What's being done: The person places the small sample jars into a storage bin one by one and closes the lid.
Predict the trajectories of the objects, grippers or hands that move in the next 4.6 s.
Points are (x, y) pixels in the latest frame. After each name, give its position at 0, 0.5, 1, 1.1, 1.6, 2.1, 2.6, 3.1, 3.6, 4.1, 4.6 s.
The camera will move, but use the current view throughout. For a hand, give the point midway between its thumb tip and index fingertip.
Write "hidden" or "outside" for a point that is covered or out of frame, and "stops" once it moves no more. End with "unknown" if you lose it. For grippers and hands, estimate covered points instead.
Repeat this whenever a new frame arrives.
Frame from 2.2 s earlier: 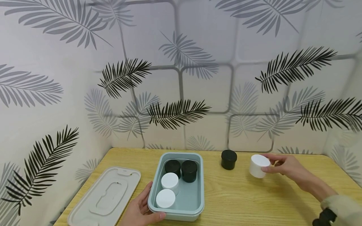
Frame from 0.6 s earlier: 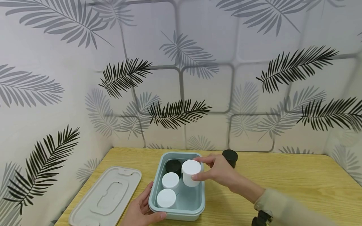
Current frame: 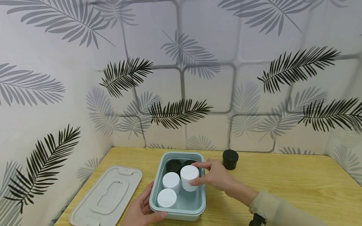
black sample jar: (230, 159) (230, 159) (230, 159) (230, 159) (230, 159) (230, 159) (230, 159) (230, 159) (230, 160) (233, 166) (236, 170)
right hand: (191, 168) (191, 171) (191, 173) (191, 173) (190, 175) (190, 175) (210, 156) (229, 151) (228, 153) (231, 158) (234, 161)

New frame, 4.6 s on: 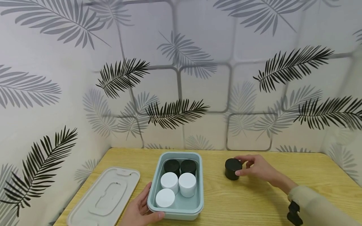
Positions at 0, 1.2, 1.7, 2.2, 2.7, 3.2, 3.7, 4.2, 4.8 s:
black sample jar: (233, 169) (227, 169) (217, 172) (199, 178) (187, 191) (185, 195) (185, 195) (186, 196) (186, 199)
right hand: (231, 160) (225, 160) (216, 162) (200, 168) (188, 179) (187, 184) (188, 184) (187, 185) (188, 187)

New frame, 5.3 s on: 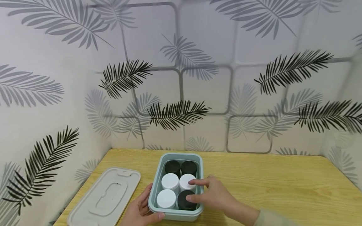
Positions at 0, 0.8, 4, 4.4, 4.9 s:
white plastic bin lid: (106, 198) (106, 198) (110, 196) (121, 183) (148, 170)
left hand: (161, 188) (106, 190) (85, 201) (95, 190) (123, 172)
right hand: (189, 184) (162, 202) (127, 214) (143, 194) (173, 167)

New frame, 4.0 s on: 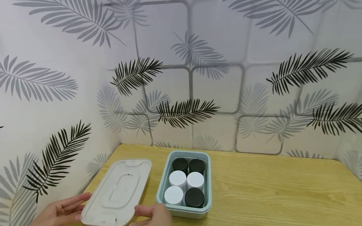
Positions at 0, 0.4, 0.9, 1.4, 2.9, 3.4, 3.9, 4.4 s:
white plastic bin lid: (119, 190) (131, 178) (157, 167) (173, 161) (178, 148) (182, 143) (182, 167) (186, 178)
left hand: (96, 194) (106, 184) (132, 168) (150, 161) (159, 136) (164, 137) (171, 167) (176, 179)
right hand: (136, 209) (152, 190) (182, 165) (199, 155) (206, 142) (211, 142) (207, 161) (209, 171)

